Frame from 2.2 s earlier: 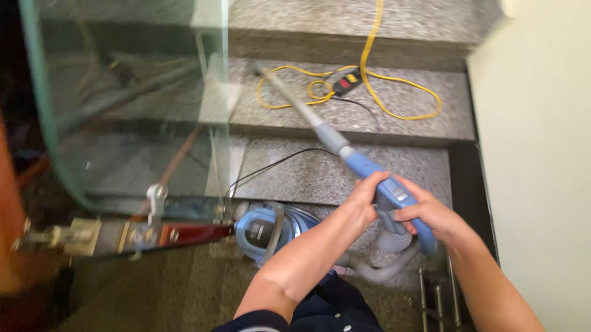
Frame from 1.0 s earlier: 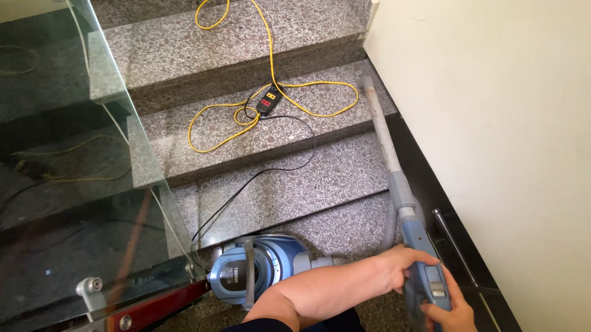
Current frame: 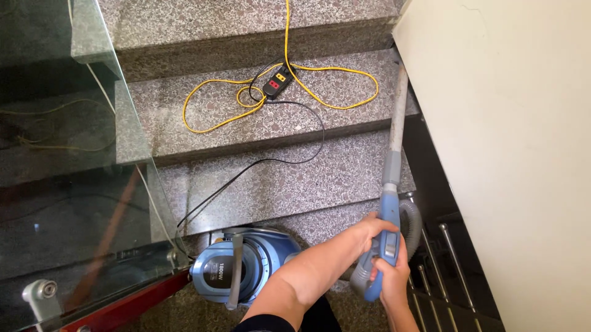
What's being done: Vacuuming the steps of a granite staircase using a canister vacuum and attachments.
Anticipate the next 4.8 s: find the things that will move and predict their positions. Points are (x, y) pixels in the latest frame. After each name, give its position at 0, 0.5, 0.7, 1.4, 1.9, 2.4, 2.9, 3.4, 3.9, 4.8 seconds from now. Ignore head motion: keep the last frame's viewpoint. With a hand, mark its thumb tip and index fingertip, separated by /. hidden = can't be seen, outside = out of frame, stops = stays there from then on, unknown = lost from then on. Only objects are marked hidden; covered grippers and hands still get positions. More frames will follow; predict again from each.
blue-handled vacuum wand with grey hose: (391, 177) (375, 140) (373, 133) (376, 127) (370, 174) (353, 231) (347, 232) (339, 235) (321, 236) (365, 201)
left hand: (397, 227)/(388, 217) (381, 183)/(373, 177) (379, 176)/(373, 171) (380, 172)/(368, 163) (378, 215)/(368, 204) (352, 289)/(338, 259) (338, 293)/(328, 248) (323, 298)/(321, 254) (303, 305)/(297, 256) (372, 241)/(364, 221)
right hand: (375, 260)/(394, 230) (361, 210)/(378, 185) (359, 202)/(377, 178) (363, 192)/(377, 168) (353, 251)/(372, 224) (321, 320)/(346, 289) (348, 232)/(368, 225) (337, 231)/(343, 224) (320, 231)/(326, 225) (378, 244)/(365, 237)

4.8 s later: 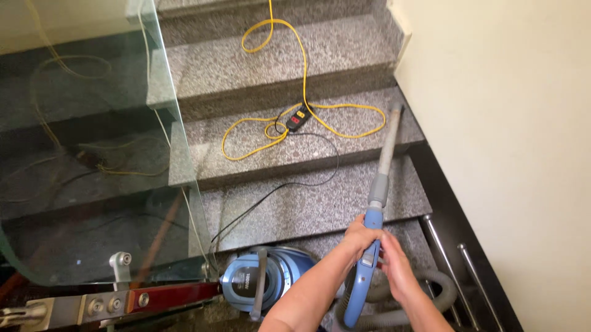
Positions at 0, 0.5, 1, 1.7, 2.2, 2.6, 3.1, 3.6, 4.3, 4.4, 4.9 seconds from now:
blue-handled vacuum wand with grey hose: (377, 198) (391, 191) (384, 207) (384, 181) (368, 128) (367, 127) (372, 170) (368, 185) (362, 153) (365, 144) (370, 92)
left hand: (384, 235)/(375, 220) (404, 219)/(388, 210) (390, 252)/(384, 246) (406, 283)/(384, 250) (397, 213)/(370, 184) (397, 207)/(368, 182) (394, 292)/(366, 239) (394, 317)/(367, 259) (391, 269)/(362, 222) (394, 255)/(365, 210) (404, 176)/(363, 150)
right hand: (389, 235)/(377, 233) (394, 256)/(398, 239) (375, 264)/(377, 254) (375, 254)/(385, 228) (362, 182)/(374, 165) (362, 176)/(378, 158) (362, 234)/(383, 213) (355, 257)/(372, 232) (356, 219)/(369, 197) (360, 207)/(372, 189) (371, 138)/(378, 130)

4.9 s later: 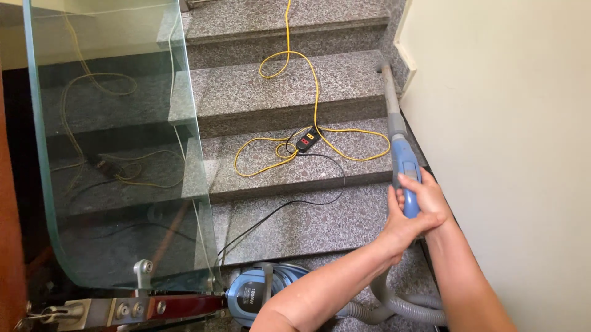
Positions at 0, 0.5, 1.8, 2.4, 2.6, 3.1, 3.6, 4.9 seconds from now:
blue-handled vacuum wand with grey hose: (398, 134) (391, 94) (389, 141) (399, 118) (400, 100) (393, 77) (384, 32) (411, 87)
left hand: (441, 217)/(392, 187) (424, 181)/(378, 160) (403, 225)/(376, 201) (399, 234)/(393, 211) (389, 235)/(385, 214) (372, 211)/(368, 197) (364, 188)/(357, 180) (371, 208)/(365, 197)
right hand: (400, 176)/(405, 167) (398, 127)/(399, 127) (394, 195)/(398, 183) (404, 186)/(413, 166) (407, 153)/(412, 141) (409, 111)/(410, 110) (400, 45)/(397, 55) (428, 141)/(429, 131)

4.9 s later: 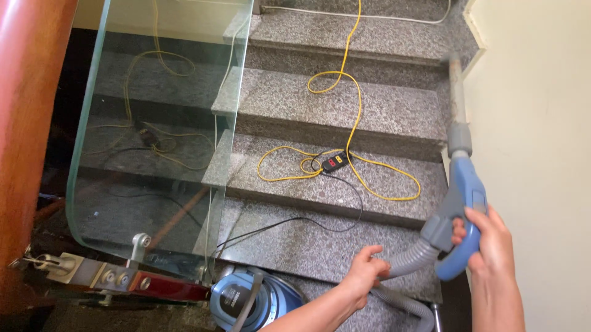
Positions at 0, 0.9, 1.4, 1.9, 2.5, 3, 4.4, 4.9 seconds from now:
blue-handled vacuum wand with grey hose: (459, 149) (384, 194) (345, 184) (329, 177) (299, 204) (264, 223) (263, 246) (342, 304)
left hand: (388, 266)/(381, 248) (374, 285)/(373, 266) (342, 277)/(335, 249) (329, 265)/(327, 250) (337, 291)/(336, 295) (313, 293)/(320, 292) (305, 296)/(313, 308) outside
right hand: (468, 211)/(469, 200) (390, 263)/(393, 242) (337, 248)/(342, 236) (320, 237)/(326, 229) (329, 285)/(327, 262) (305, 294)/(303, 263) (301, 302)/(298, 277) outside

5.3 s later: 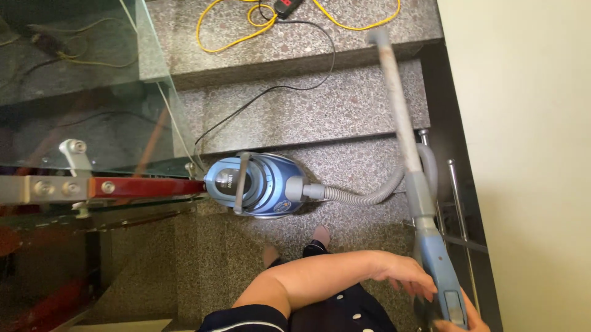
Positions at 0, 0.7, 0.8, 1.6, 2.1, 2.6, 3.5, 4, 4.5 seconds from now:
blue-handled vacuum wand with grey hose: (422, 207) (439, 188) (442, 179) (442, 152) (434, 142) (439, 158) (470, 224) (465, 252) (471, 258)
left hand: (434, 289)/(430, 302) (438, 269)/(429, 274) (440, 265)/(432, 271) (439, 241)/(436, 242) (428, 229)/(424, 231) (439, 249)/(440, 249) (460, 315)/(447, 316) outside outside
right hand: (437, 317)/(451, 279) (433, 270)/(438, 250) (437, 259)/(442, 240) (432, 223)/(438, 208) (416, 211)/(423, 199) (429, 229)/(434, 218) (458, 294)/(461, 281) outside/(465, 320) outside/(473, 326)

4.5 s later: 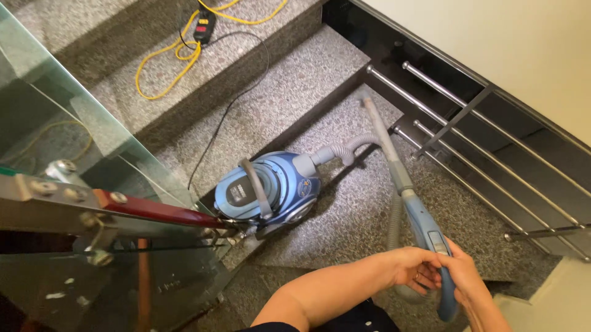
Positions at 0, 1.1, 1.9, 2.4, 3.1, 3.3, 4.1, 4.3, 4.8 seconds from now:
blue-handled vacuum wand with grey hose: (404, 184) (410, 187) (426, 182) (449, 212) (414, 162) (424, 173) (426, 162) (414, 145) (414, 132)
left hand: (439, 263)/(439, 271) (456, 261)/(458, 260) (461, 253)/(457, 253) (491, 306)/(497, 304) (449, 229)/(449, 229) (460, 243)/(464, 246) (479, 240)/(483, 238) (466, 216)/(470, 211) (454, 202)/(453, 206)
right hand: (436, 254)/(434, 234) (444, 246)/(439, 226) (441, 234)/(443, 221) (483, 280)/(479, 263) (431, 210)/(431, 200) (453, 227)/(450, 214) (473, 228)/(468, 203) (457, 203)/(452, 182) (442, 189)/(441, 181)

